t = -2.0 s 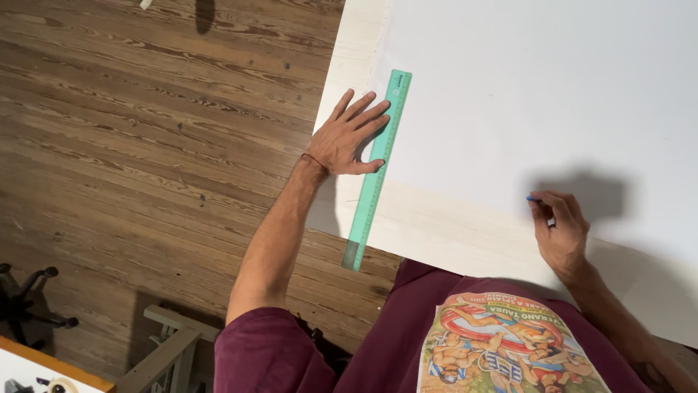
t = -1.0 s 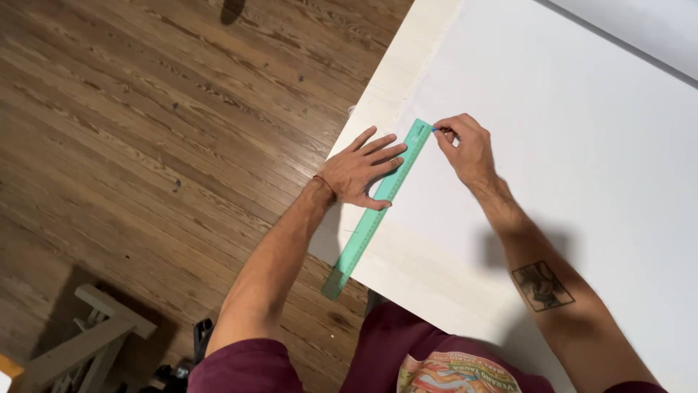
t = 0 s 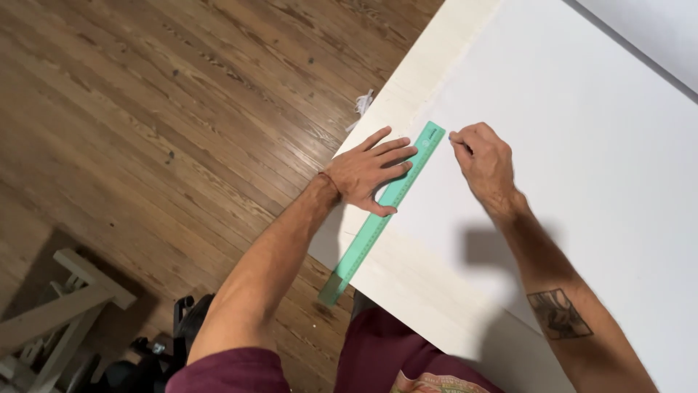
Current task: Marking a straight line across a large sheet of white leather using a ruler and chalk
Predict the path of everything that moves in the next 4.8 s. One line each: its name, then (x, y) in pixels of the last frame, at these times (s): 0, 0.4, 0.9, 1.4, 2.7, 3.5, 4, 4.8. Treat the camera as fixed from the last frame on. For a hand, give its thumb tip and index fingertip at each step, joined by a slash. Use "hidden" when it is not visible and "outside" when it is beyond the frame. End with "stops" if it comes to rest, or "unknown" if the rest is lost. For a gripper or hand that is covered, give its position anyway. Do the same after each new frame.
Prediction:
green plastic ruler: (382, 213) (387, 216) (418, 218) (414, 260) (495, 196) (511, 203) (514, 198) (509, 194)
small blue chalk: (452, 138) (455, 139) (466, 298) (507, 345) (541, 243) outside (695, 115) (529, 240)
roll of white leather: (652, 35) (652, 35) (652, 35) (652, 35) (652, 35) outside outside outside
left hand: (399, 212)/(413, 167) (403, 217)/(413, 171) (428, 205)/(404, 162) (421, 241)/(380, 211) (454, 190)/(449, 160) (472, 228)/(476, 184) (478, 222)/(478, 182) (465, 227)/(478, 181)
right hand: (452, 140)/(452, 141) (455, 142)/(456, 138) (468, 304)/(460, 293) (509, 354)/(502, 347) (544, 245)/(535, 239) outside unknown

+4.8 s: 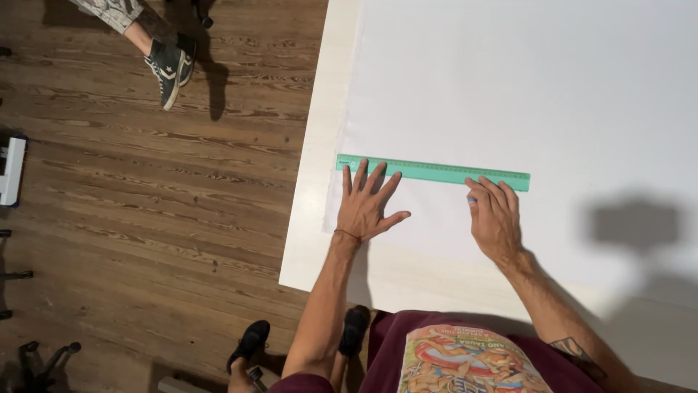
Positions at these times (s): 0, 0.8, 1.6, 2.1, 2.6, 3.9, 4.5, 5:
green plastic ruler: (433, 172) (433, 172) (431, 175) (429, 175) (431, 177) (541, 193) stops
small blue chalk: (472, 201) (452, 160) (442, 162) hidden hidden (638, 264) (606, 185) (619, 176)
left hand: (411, 215)/(401, 175) (410, 215)/(401, 174) (409, 215)/(400, 175) (408, 215)/(399, 174) (405, 215)/(398, 179) (511, 238)/(504, 193) stops
right hand: (469, 201)/(470, 198) (451, 165)/(451, 157) (444, 165)/(441, 160) (439, 167)/(442, 170) (346, 157)/(350, 160) (638, 268)/(640, 261) (612, 190)/(608, 183) (622, 183)/(620, 176)

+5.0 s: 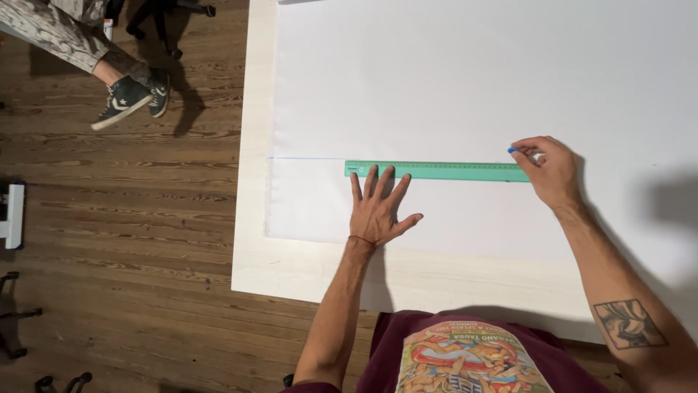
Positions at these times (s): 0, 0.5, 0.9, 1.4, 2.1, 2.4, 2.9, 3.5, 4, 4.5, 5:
green plastic ruler: (440, 171) (440, 168) (437, 168) (443, 170) (492, 187) (595, 188) (607, 177) (600, 175) stops
small blue chalk: (511, 150) (500, 157) hidden hidden (647, 230) outside outside (655, 165) hidden hidden hidden
left hand: (421, 217)/(408, 175) (421, 216)/(409, 175) (421, 216)/(409, 175) (420, 215)/(408, 176) (470, 233)/(458, 190) (567, 236)/(552, 189) (577, 230)/(566, 181) stops
right hand: (515, 155)/(511, 149) (505, 163)/(502, 156) (503, 163)/(503, 162) (375, 162)/(380, 162) (649, 229)/(655, 226) outside outside (660, 167)/(658, 160) (653, 168)/(652, 166) (654, 164)/(653, 164) (650, 162)/(640, 166)

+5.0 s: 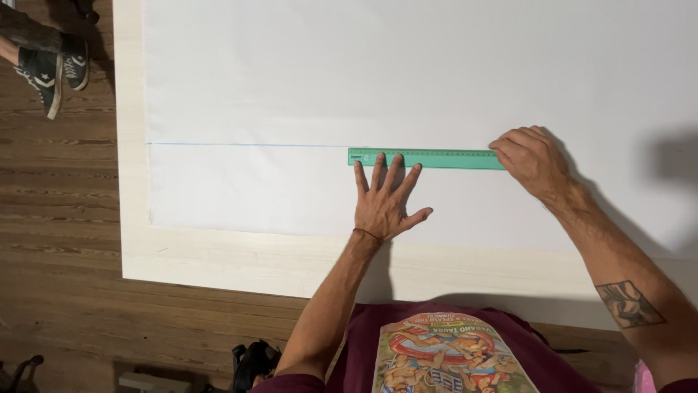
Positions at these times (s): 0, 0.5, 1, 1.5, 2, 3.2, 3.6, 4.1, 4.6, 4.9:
green plastic ruler: (448, 159) (449, 159) (470, 174) (617, 166) (619, 164) (609, 161) (614, 160) (607, 161) (613, 162) (605, 160)
small blue chalk: hidden hidden (601, 243) outside outside (694, 146) (684, 147) (597, 142) (518, 138) (475, 135)
left hand: (432, 211)/(419, 164) (429, 209)/(417, 170) (440, 216)/(435, 178) (587, 225)/(572, 168) (587, 220)/(576, 171) (582, 219)/(574, 169) (585, 219)/(574, 169) (579, 218)/(570, 168) (581, 218)/(567, 171) (577, 218)/(565, 172)
right hand: (502, 145)/(493, 149) (352, 141)/(355, 141) (598, 239)/(610, 237) outside outside outside/(697, 144) (695, 148)/(688, 147) (682, 145)/(675, 150) (527, 148)/(529, 149) (477, 136)/(476, 132)

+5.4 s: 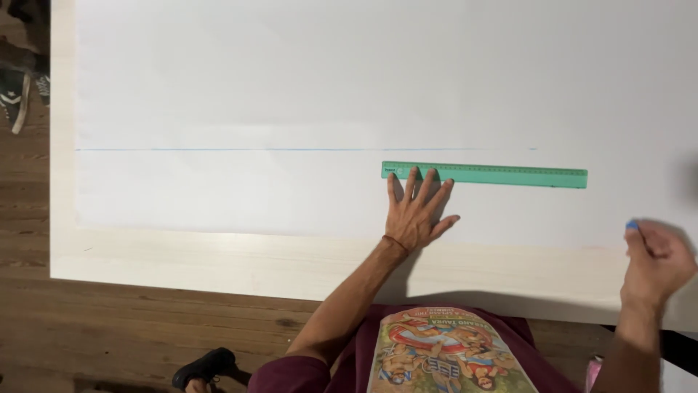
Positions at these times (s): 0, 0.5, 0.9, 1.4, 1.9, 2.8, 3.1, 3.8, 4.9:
green plastic ruler: (484, 175) (627, 175) (641, 168) (651, 167) (654, 166) (658, 164) (656, 165) (658, 164) (648, 165)
small blue chalk: (633, 225) outside outside outside outside outside outside outside hidden
left hand: (460, 220)/(452, 180) (598, 224)/(584, 176) (609, 220)/(596, 172) (619, 223)/(607, 174) (620, 222)/(610, 174) (622, 222)/(611, 173) (620, 222)/(608, 173) (620, 222)/(608, 173) (617, 222)/(602, 177)
right hand: (629, 220)/(639, 218) outside outside outside outside outside outside outside (532, 156)/(534, 153)

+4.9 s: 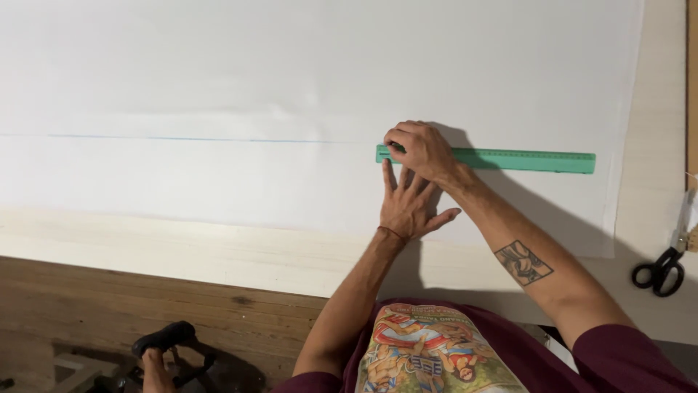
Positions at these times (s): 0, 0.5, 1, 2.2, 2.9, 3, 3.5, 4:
green plastic ruler: (485, 159) (483, 158) (490, 158) (413, 216) (459, 215) (479, 217) (533, 215) (540, 213)
small blue chalk: hidden hidden hidden (485, 213) (438, 227) (460, 226) (525, 224) (564, 239)
left hand: (457, 214)/(447, 170) (457, 211)/(447, 167) (459, 214)/(448, 163) (389, 253)/(380, 225) (363, 252)/(350, 220) (356, 255)/(346, 222) (356, 255)/(344, 219) (465, 255)/(458, 218)
right hand: (388, 147)/(389, 144) (390, 142)/(397, 145) (554, 151)/(554, 161) (489, 217)/(484, 209) (442, 231)/(433, 214) (462, 229)/(455, 212) (526, 232)/(526, 212) (562, 238)/(561, 223)

